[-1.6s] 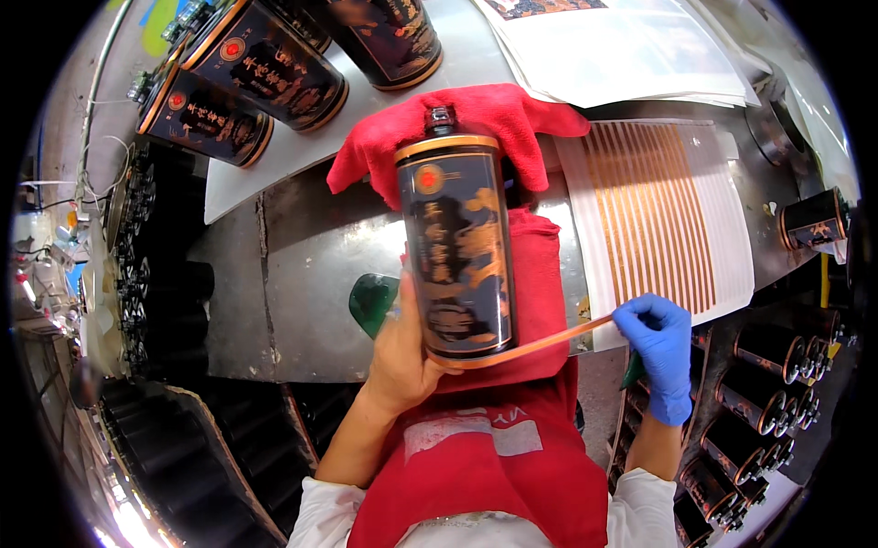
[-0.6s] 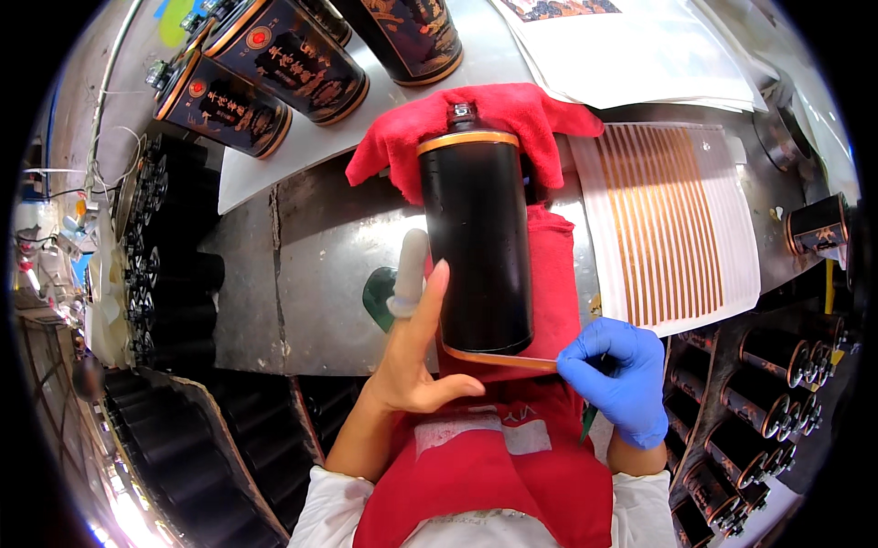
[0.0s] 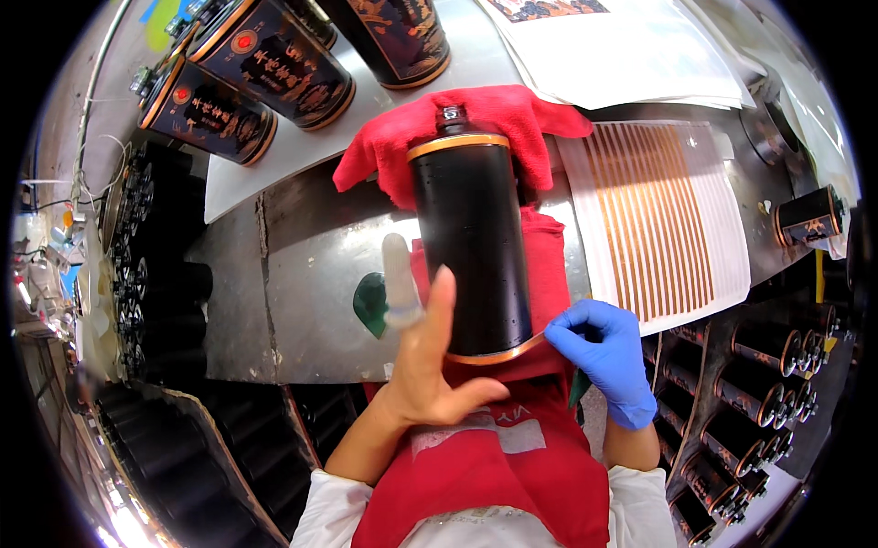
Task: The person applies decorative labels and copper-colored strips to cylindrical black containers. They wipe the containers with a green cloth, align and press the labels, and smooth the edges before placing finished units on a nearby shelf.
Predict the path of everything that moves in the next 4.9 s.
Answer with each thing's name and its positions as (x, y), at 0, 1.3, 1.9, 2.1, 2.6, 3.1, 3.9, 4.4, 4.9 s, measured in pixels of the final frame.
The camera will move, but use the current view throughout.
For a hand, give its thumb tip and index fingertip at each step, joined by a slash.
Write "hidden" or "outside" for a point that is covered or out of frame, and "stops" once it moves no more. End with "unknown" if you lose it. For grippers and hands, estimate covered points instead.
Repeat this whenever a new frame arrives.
green flat scraper card: (579, 386) (562, 394) (552, 395) (557, 398) (556, 397) (565, 387) (607, 383) (589, 351) (594, 356)
left hand: (504, 392)/(450, 267) (466, 357)/(431, 266) (490, 345)/(442, 251) (494, 352)/(440, 252) (504, 354)/(448, 249) (507, 353)/(455, 244) (493, 347)/(463, 245) (487, 338)/(450, 229) (520, 371)/(461, 236)
right hand: (550, 332)/(554, 329) (528, 337)/(536, 332) (520, 334)/(531, 331) (524, 341)/(533, 332) (526, 336)/(533, 331) (536, 327)/(540, 326) (612, 367)/(629, 332) (590, 336)/(600, 302) (585, 348)/(604, 307)

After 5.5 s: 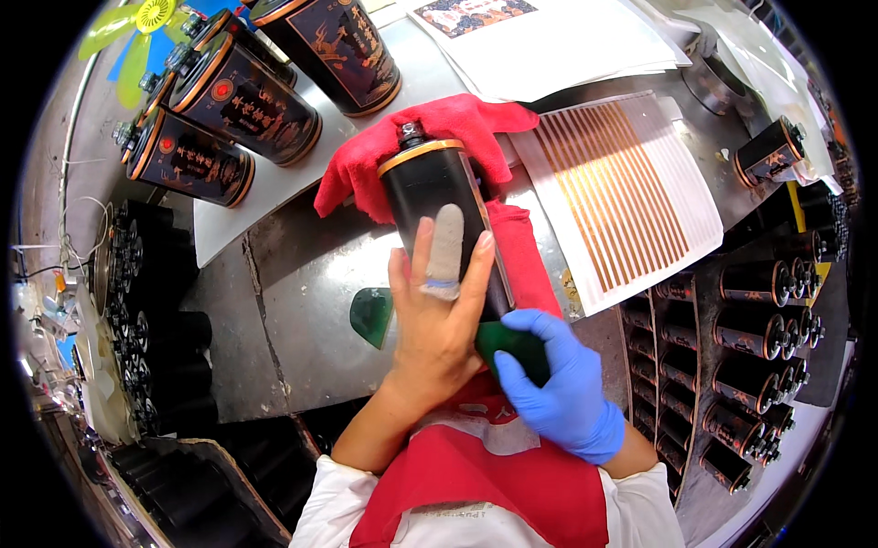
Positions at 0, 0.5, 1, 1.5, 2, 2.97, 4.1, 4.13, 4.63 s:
black bottle with decorated label and copper bands: (443, 240) (441, 242) (444, 241) (442, 242) (441, 242) (430, 232) (703, 223) (739, 184) (721, 114)
green flat scraper card: (512, 351) (566, 320) (545, 326) (537, 334) (534, 332) (571, 307) (770, 241) (792, 209) (749, 119)
left hand: (494, 321)/(492, 242) (448, 332)/(386, 274) (462, 327)/(392, 263) (466, 344)/(399, 268) (463, 338)/(400, 269) (490, 355)/(500, 337) (297, 357)/(279, 309) (298, 358)/(280, 309) (257, 338)/(262, 339)
right hand: (514, 357)/(522, 317) (564, 313)/(575, 282) (545, 316)/(554, 284) (533, 325)/(541, 292) (528, 323)/(535, 291) (572, 291)/(578, 266) (749, 141)/(746, 142) (762, 128)/(761, 133) (748, 89)/(751, 95)

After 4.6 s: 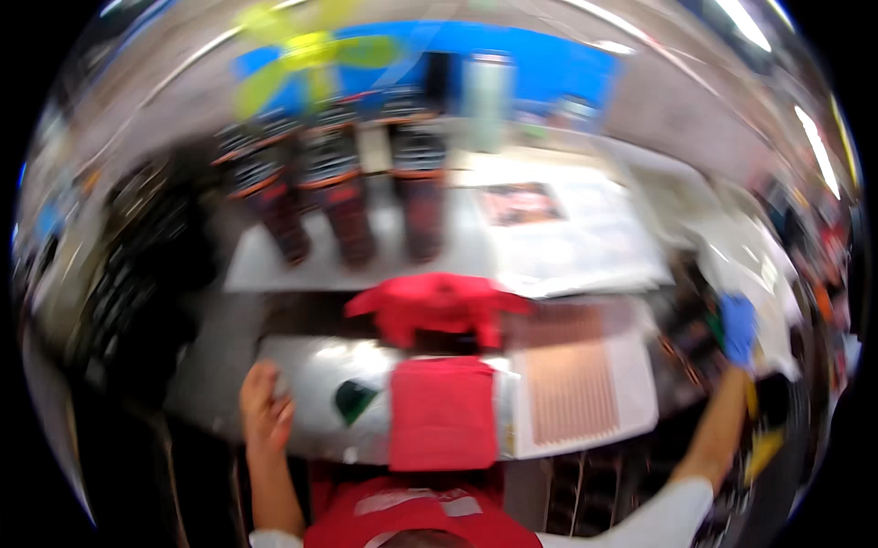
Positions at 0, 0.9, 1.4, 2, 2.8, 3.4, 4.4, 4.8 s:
green flat scraper card: (715, 329) (643, 359) (565, 290) (582, 350) (589, 417) (504, 416) (524, 474) (508, 412)
black bottle without copper bands: hidden (193, 336) (417, 399) (446, 375) stops
decorative printed label: (520, 204) (520, 204) (523, 219) (569, 268) (494, 414) (456, 405) (433, 468) (445, 403)
left hand: (262, 371)/(264, 374) (158, 323)/(155, 323) (431, 343)/(422, 336) (439, 369)/(411, 312) (439, 456)/(417, 357) (449, 407)/(434, 344) (381, 452)/(374, 446) (412, 358)/(414, 353)
right hand: (722, 304)/(724, 308) (641, 315)/(641, 312) (563, 250)/(555, 239) (596, 301)/(592, 313) (560, 407)/(563, 393) (477, 361)/(475, 357) (479, 468)/(481, 461) (489, 364)/(491, 365)

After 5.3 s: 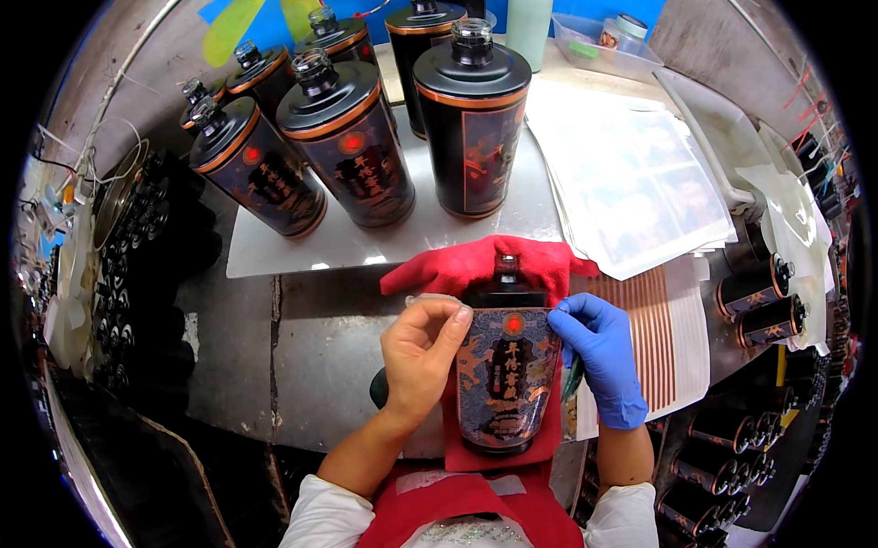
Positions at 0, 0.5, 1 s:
green flat scraper card: (572, 375) (572, 379) (534, 456)
left hand: (464, 316)/(463, 311) (449, 332)/(434, 296) (508, 403)/(485, 327)
right hand: (550, 316)/(551, 318) (560, 324)/(564, 299) (511, 427)/(541, 345)

